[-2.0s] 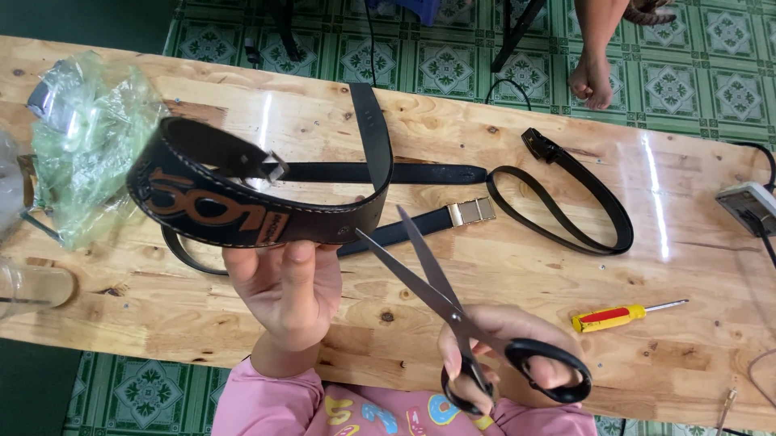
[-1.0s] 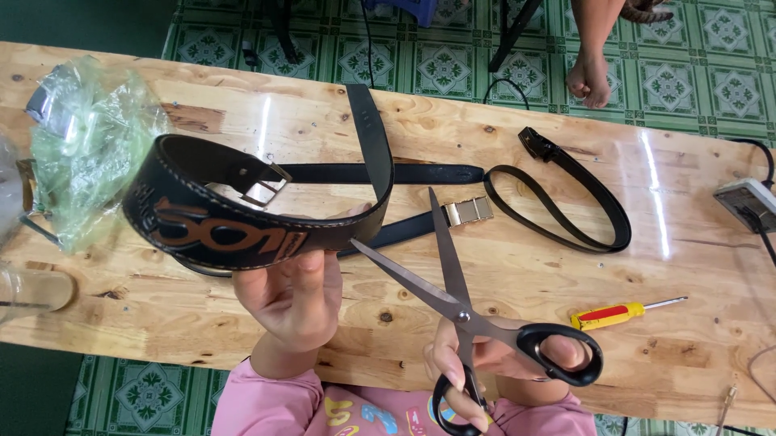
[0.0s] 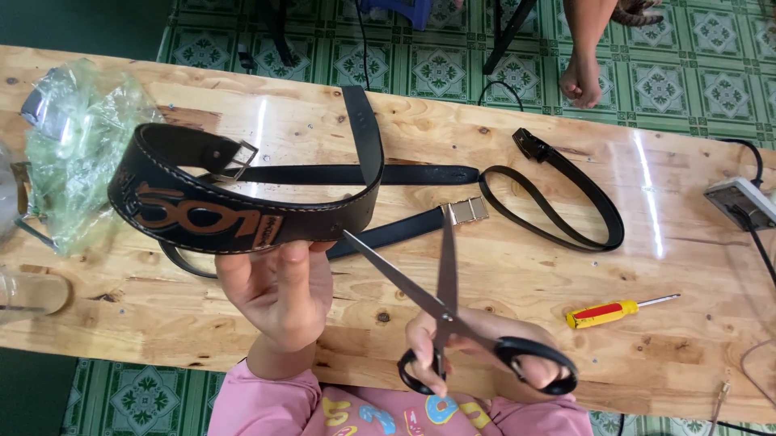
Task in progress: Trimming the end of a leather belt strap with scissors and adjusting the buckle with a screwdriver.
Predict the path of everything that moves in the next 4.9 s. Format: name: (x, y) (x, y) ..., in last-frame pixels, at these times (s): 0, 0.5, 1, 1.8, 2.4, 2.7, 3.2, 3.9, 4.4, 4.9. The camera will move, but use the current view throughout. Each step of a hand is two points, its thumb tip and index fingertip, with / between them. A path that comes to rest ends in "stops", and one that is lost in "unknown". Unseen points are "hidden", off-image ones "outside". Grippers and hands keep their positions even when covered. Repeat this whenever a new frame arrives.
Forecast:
black leather belt with 501 logo: (297, 225) (298, 228) (293, 213) (324, 212) (315, 199) (302, 191) (298, 206) (296, 202) (311, 202) (343, 208)
black-handled scissors: (446, 317) (445, 298) (433, 307) (443, 320) (425, 260) (425, 254) (426, 247) (424, 238) (470, 236) (483, 299)
left hand: (299, 253)/(225, 236) (297, 255)/(227, 232) (309, 247)/(235, 191) (332, 246)/(277, 187) (319, 235)/(272, 176) (304, 230)/(259, 166) (317, 243)/(228, 184) (313, 242)/(229, 185) (315, 241)/(251, 180) (335, 235)/(313, 169)
right hand: (546, 383)/(424, 363) (542, 332)/(438, 358) (511, 383)/(403, 337) (520, 388)/(418, 356) (422, 290)/(435, 255) (433, 260)/(443, 232) (441, 251)/(448, 226) (445, 237)/(445, 216) (435, 253)/(464, 208) (562, 377)/(443, 336)

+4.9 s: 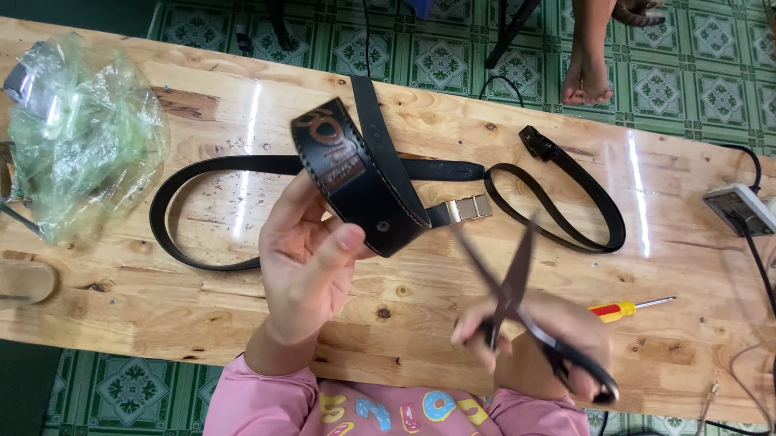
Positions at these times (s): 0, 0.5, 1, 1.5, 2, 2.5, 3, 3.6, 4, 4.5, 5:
black leather belt with 501 logo: (361, 203) (375, 228) (391, 228) (408, 231) (406, 229) (414, 219) (414, 225) (409, 234) (405, 231) (381, 205) (361, 195)
black-handled scissors: (507, 303) (495, 337) (494, 334) (508, 310) (513, 298) (508, 315) (513, 321) (507, 308) (509, 294) (508, 285) (486, 273)
left hand: (353, 232)/(330, 161) (363, 261)/(323, 192) (384, 250)/(378, 219) (394, 253)/(390, 219) (389, 246)/(387, 193) (400, 237)/(398, 188) (397, 241)/(396, 195) (389, 250)/(384, 195) (385, 244)/(380, 185) (365, 222)/(345, 156) (357, 224)/(307, 161)
right hand: (597, 389)/(460, 339) (582, 420)/(459, 362) (568, 423)/(468, 355) (603, 385)/(495, 345) (609, 356)/(501, 339) (566, 384)/(484, 341) (575, 379)/(488, 347) (590, 366)/(494, 335) (602, 337)/(494, 325) (527, 326)/(499, 273) (522, 296)/(524, 277)

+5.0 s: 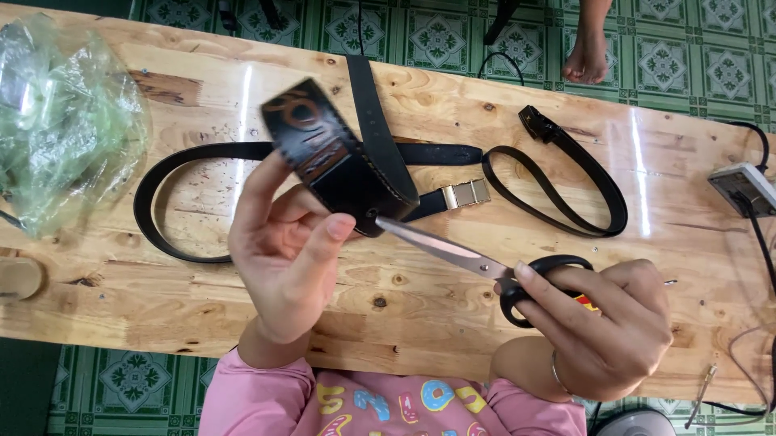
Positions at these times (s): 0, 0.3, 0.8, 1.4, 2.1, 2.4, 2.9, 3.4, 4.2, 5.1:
black leather belt with 501 logo: (349, 188) (331, 201) (338, 204) (344, 208) (362, 205) (357, 200) (450, 212) (479, 200) (490, 199) (397, 219)
black-handled scissors: (485, 268) (480, 267) (470, 275) (464, 284) (486, 272) (484, 274) (598, 264) (553, 286) (545, 260) (516, 277)
left hand: (346, 219)/(290, 151) (337, 239)/(257, 177) (342, 239)/(263, 178) (348, 248)/(264, 207) (347, 232)/(305, 160) (342, 233)/(288, 161) (429, 240)/(410, 171) (463, 232)/(437, 170) (474, 234)/(450, 174) (388, 257)/(342, 184)
right hand: (523, 292)/(525, 272) (515, 297)/(525, 275) (507, 306)/(513, 281) (487, 310)/(506, 285) (517, 295)/(521, 268) (517, 303)/(523, 275) (478, 276)/(524, 238) (492, 231)/(533, 232) (504, 221)/(527, 217) (530, 269)/(536, 261)

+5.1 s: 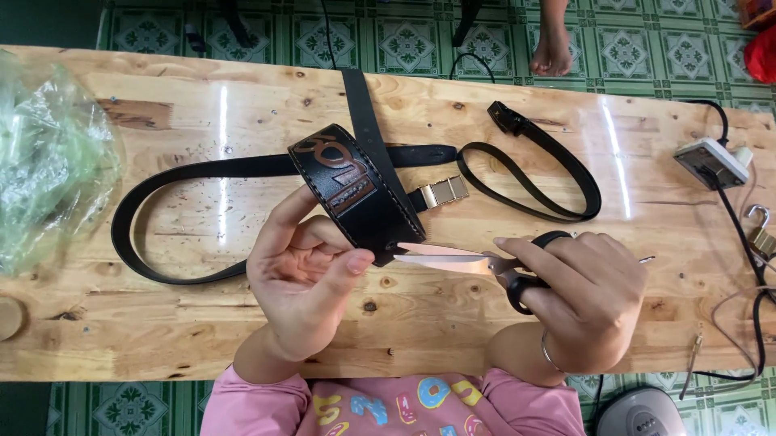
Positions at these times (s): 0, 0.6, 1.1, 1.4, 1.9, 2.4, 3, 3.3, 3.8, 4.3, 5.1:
black leather belt with 501 logo: (370, 218) (398, 254) (406, 248) (402, 243) (382, 236) (383, 257) (385, 258) (389, 256) (391, 249) (394, 253) (401, 246)
black-handled scissors: (490, 263) (528, 293) (538, 300) (532, 299) (509, 317) (520, 337) (516, 339) (515, 344) (567, 313) (562, 315) (562, 293)
left hand: (364, 256)/(313, 189) (401, 295)/(329, 248) (399, 280)/(344, 218) (396, 277)/(344, 213) (363, 264)/(337, 191) (377, 288)/(319, 221) (379, 292)/(321, 227) (385, 292)/(323, 229) (376, 285)/(330, 211) (384, 292)/(323, 227) (386, 278)/(355, 205)
right hand: (502, 255)/(507, 246) (572, 276)/(554, 270) (586, 289)/(562, 278) (555, 285)/(555, 279) (538, 362)/(525, 313) (559, 360)/(545, 314) (547, 362)/(547, 313) (526, 355)/(549, 310) (553, 318)/(620, 277) (553, 339)/(629, 314) (581, 296)/(617, 261)

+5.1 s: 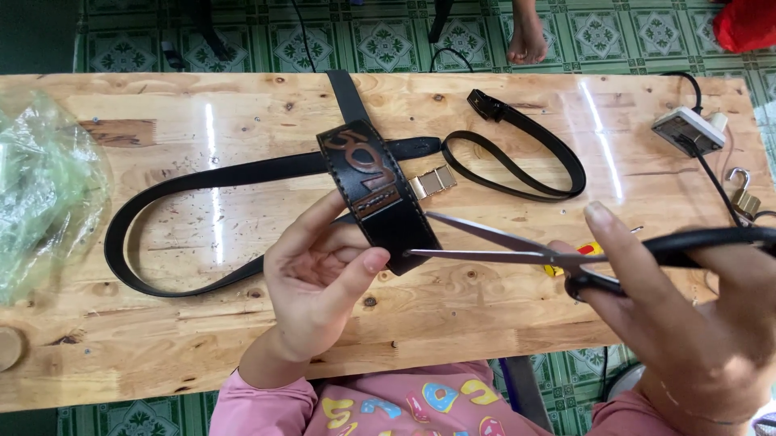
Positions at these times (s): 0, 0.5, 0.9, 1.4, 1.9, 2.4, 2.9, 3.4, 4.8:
black leather belt with 501 logo: (393, 225) (396, 220) (399, 218) (400, 228) (411, 240) (398, 229) (399, 228) (393, 227) (361, 222)
black-handled scissors: (552, 257) (541, 248) (551, 260) (558, 249) (539, 251) (550, 269) (544, 268) (541, 269) (513, 271)
left hand: (380, 258)/(344, 190) (378, 248)/(357, 180) (384, 248)/(356, 182) (380, 256)/(362, 187) (386, 262)/(378, 195) (376, 257)/(357, 187) (379, 261)/(355, 190) (377, 259)/(344, 189) (352, 258)/(302, 191)
right hand: (570, 258)/(600, 219) (569, 220)/(599, 219) (584, 234)/(611, 230) (570, 225)/(601, 212) (563, 206)/(556, 211) (575, 245)/(580, 221) (577, 263)/(574, 218) (594, 288)/(567, 218) (528, 274)/(540, 232)

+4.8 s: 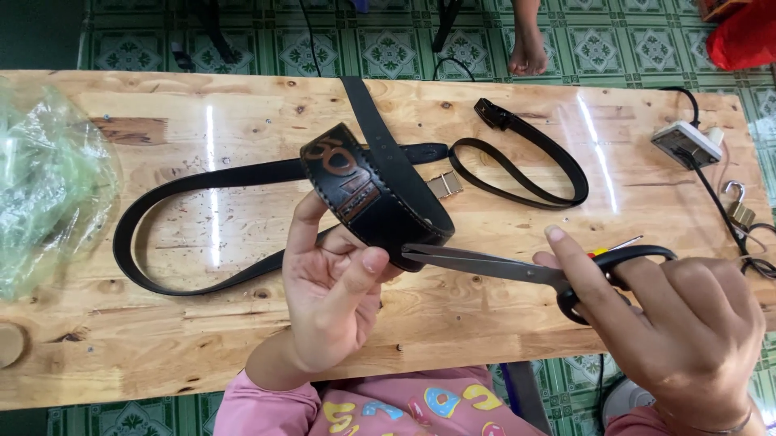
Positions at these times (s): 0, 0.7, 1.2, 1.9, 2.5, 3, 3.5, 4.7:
black leather belt with 501 logo: (382, 222) (368, 218) (328, 192) (285, 196) (304, 222) (295, 209) (339, 211) (310, 222)
black-handled scissors: (530, 272) (519, 260) (590, 221) (428, 277) (444, 273) (411, 275) (463, 278) (457, 279)
left hand: (373, 257)/(325, 191) (363, 255)/(313, 191) (309, 220)/(238, 180) (305, 218)/(221, 176) (327, 233)/(264, 231) (303, 235)/(221, 189) (348, 248)/(346, 215) (329, 248)/(266, 196)
right hand: (545, 276)/(557, 236) (552, 233)/(549, 227) (599, 342)/(532, 242) (544, 322)/(409, 338) (556, 292)/(445, 344) (494, 334)/(401, 306) (546, 314)/(451, 305) (551, 299)/(451, 326)

